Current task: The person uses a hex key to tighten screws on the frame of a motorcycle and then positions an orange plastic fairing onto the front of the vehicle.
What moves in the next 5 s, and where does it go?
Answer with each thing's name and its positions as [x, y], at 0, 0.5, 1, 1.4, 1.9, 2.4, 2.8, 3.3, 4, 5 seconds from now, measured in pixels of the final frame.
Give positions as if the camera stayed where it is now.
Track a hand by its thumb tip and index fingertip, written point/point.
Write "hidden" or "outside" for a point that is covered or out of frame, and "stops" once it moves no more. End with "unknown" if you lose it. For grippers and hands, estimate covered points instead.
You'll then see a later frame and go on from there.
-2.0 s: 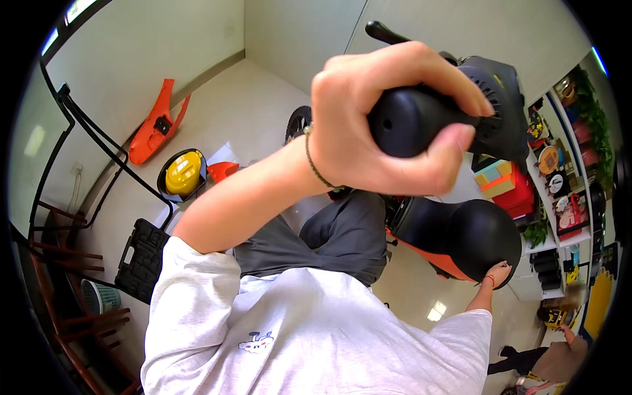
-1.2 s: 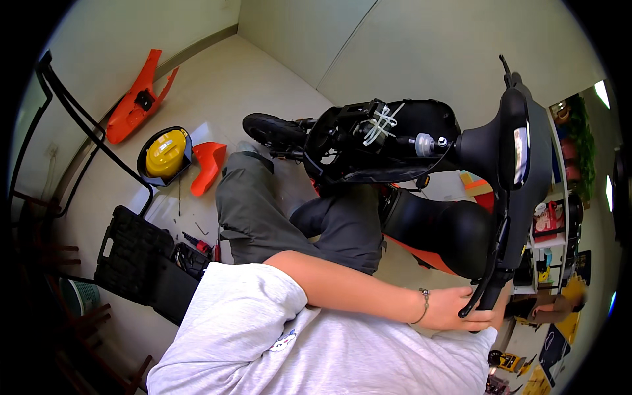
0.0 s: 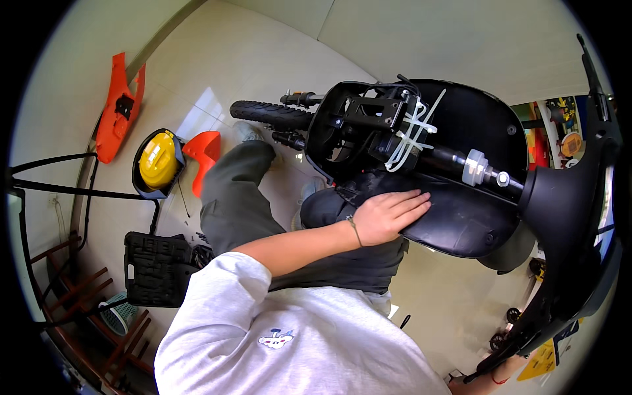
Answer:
black and orange scooter: [434, 168] [441, 175] [439, 176] [440, 161] [434, 148] stops
hex key set in red holder: [209, 242] [209, 242] [209, 242] [209, 242] [209, 242] [209, 242] [209, 242] [205, 237] [227, 229] [227, 229]
open black tool case: [163, 270] [163, 270] [163, 270] [163, 270] [163, 270] [163, 270] [163, 270] [163, 270] [163, 270] [177, 286]
black ratchet wrench: [405, 322] [405, 322] [405, 322] [405, 322] [390, 298] [378, 281] [395, 255] [393, 248] stops
left hand: [405, 221]/[426, 203] [406, 214]/[426, 201] [401, 218]/[424, 203] [384, 215]/[402, 191] [319, 228]/[320, 224] [214, 238]/[212, 231] [236, 249]/[235, 248] [212, 237]/[206, 242] [221, 227]/[221, 226] [196, 272]/[193, 269]
right hand: [518, 338]/[536, 326] [526, 352]/[536, 340] [523, 344]/[534, 335] [522, 348]/[542, 327] outside [365, 265]/[364, 269] [380, 251]/[389, 261] [380, 245]/[388, 255] stops

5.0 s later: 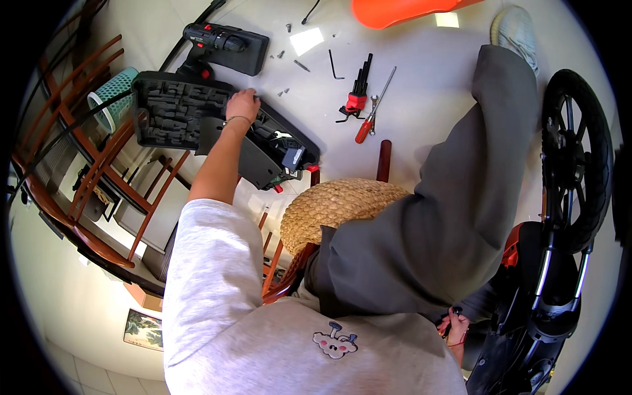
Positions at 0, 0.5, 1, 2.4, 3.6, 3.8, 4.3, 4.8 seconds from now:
hex key set in red holder: [357, 98] [357, 98] [357, 98] [334, 75] [338, 69] stops
red-handled screwdriver: [372, 114] [372, 114] [372, 114] [372, 114] [344, 83] [355, 90] [364, 101] [364, 101]
small orange plastic fender: [405, 9] [405, 9] [405, 9] [405, 9] [405, 9] [405, 9] outside outside
small metal screw: [272, 56] [276, 59] [283, 78] hidden hidden hidden hidden hidden
left hand: [257, 101]/[254, 92] [282, 61]/[272, 60] [280, 74]/[278, 74] [342, 84]/[336, 85] [347, 99]/[338, 98] [357, 103]/[347, 105] [368, 16]/[362, 15] [372, 36]/[383, 33]

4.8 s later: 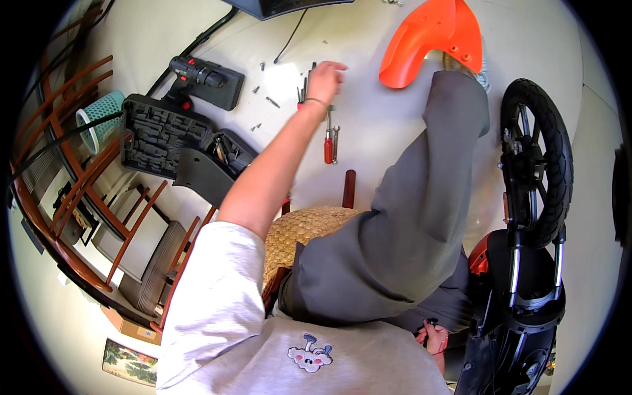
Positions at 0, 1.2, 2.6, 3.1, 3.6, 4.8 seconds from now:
black ratchet wrench: [428, 331] [424, 328] [263, 212] [285, 132] hidden [303, 348]
left hand: [338, 72]/[347, 69] [344, 75]/[342, 66] [258, 168]/[274, 179] [290, 122]/[284, 127] [301, 89]/[294, 90] [411, 357]/[409, 356]
right hand: [427, 321]/[422, 333] [425, 315]/[419, 325] [395, 329]/[406, 311] [425, 315]/[428, 306] [426, 313]/[427, 304] [437, 369]/[441, 358]

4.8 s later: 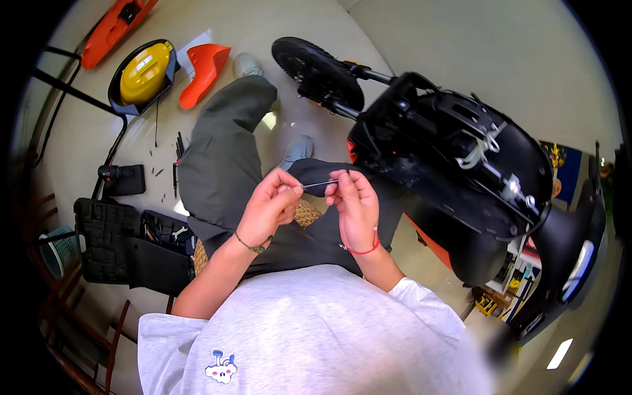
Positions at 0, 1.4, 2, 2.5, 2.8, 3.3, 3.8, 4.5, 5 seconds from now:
black L-shaped hex key: [320, 184] [403, 202] [389, 201] [382, 200] [377, 200] [370, 195] [410, 155] stops
small metal screw: [301, 187] hidden [377, 163] [377, 163] [377, 163] [365, 151] [374, 157] [375, 160] [377, 161]
left hand: [298, 187]/[295, 189] [360, 153]/[361, 159] [377, 161]/[376, 168] [378, 160]/[375, 168] [377, 161]/[374, 168] [364, 150]/[362, 154] [371, 153]/[371, 155] [371, 158]/[371, 159] [375, 161]/[375, 163]
right hand: [339, 180]/[330, 172] [396, 198]/[394, 199] [393, 183]/[392, 203] [390, 182]/[386, 200] [381, 182]/[380, 194] [364, 199]/[363, 181] [401, 159]/[399, 145] stops

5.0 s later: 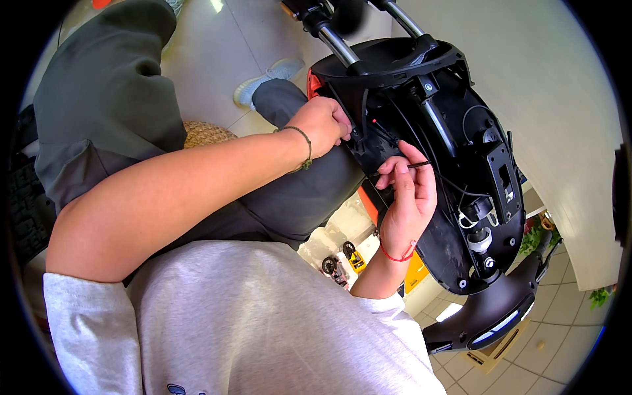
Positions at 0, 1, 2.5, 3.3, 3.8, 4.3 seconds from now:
black L-shaped hex key: [408, 167] [375, 149] [417, 151] [417, 147] [394, 121] [374, 112]
right hand: [400, 164]/[402, 144] [361, 144]/[364, 147] [406, 147]/[408, 128] [407, 143]/[408, 125] [394, 124]/[394, 112] [380, 109]/[385, 92]

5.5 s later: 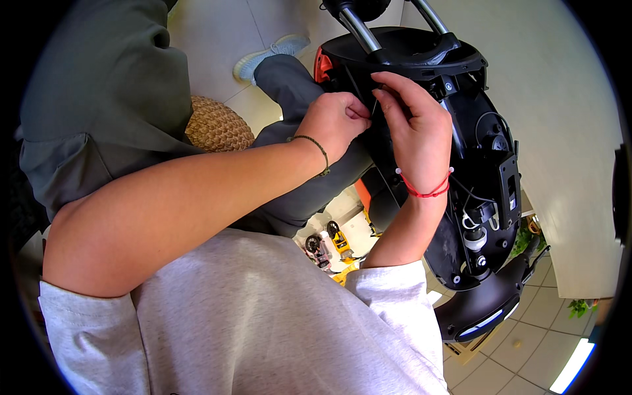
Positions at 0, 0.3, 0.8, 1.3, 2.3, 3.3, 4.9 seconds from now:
black L-shaped hex key: [375, 103] [373, 104] [374, 97] [368, 79] [371, 94] [364, 98] [375, 93]
left hand: [369, 122]/[364, 119] [363, 117]/[363, 116] [369, 114]/[367, 116] [374, 106]/[367, 105] [376, 109]/[370, 106] [376, 112]/[372, 112] [376, 111]/[373, 103]
right hand: [384, 97]/[383, 82] [380, 93]/[377, 79] [379, 91]/[375, 75] [373, 91]/[371, 75] [382, 87]/[392, 91] [366, 78]/[382, 93] [383, 91]/[375, 79]

